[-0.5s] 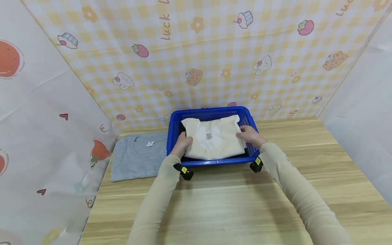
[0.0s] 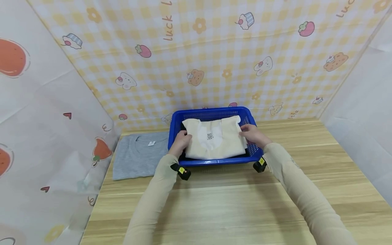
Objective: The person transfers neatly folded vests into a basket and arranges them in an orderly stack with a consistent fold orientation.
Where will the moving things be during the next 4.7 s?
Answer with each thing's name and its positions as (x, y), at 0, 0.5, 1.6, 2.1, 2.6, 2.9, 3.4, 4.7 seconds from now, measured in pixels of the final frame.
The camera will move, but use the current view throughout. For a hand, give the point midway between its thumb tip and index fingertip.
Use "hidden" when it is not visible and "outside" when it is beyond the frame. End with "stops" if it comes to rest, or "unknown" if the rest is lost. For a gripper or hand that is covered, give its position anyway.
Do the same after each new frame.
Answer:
left hand: (187, 134) (182, 129) (135, 133) (118, 142) (114, 147) (116, 147) (117, 147) (114, 154)
right hand: (239, 131) (236, 126) (176, 138) (153, 153) (147, 164) (152, 166) (158, 165) (164, 161)

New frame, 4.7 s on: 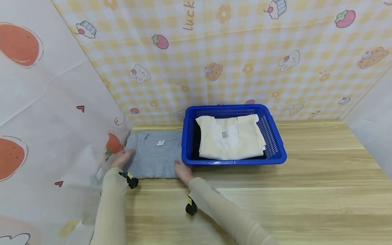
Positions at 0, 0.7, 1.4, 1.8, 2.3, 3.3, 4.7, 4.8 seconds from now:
folded gray vest: (155, 154) (153, 158) (150, 160) (147, 160) (144, 156) (156, 141) (198, 131) (202, 131)
left hand: (125, 149) (126, 150) (121, 153) (121, 153) (118, 151) (124, 134) (163, 121) (165, 120)
right hand: (176, 158) (175, 158) (169, 153) (165, 151) (163, 146) (180, 130) (227, 124) (230, 124)

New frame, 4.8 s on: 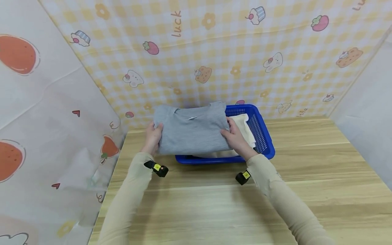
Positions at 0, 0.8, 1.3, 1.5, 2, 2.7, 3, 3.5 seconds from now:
folded gray vest: (193, 131) (212, 131) (218, 132) (219, 133) (219, 135) stops
left hand: (158, 122) (179, 119) (184, 120) (185, 121) (186, 123) (185, 125) (186, 126) (185, 128)
right hand: (220, 123) (240, 124) (246, 125) (246, 126) (245, 127) (245, 130) stops

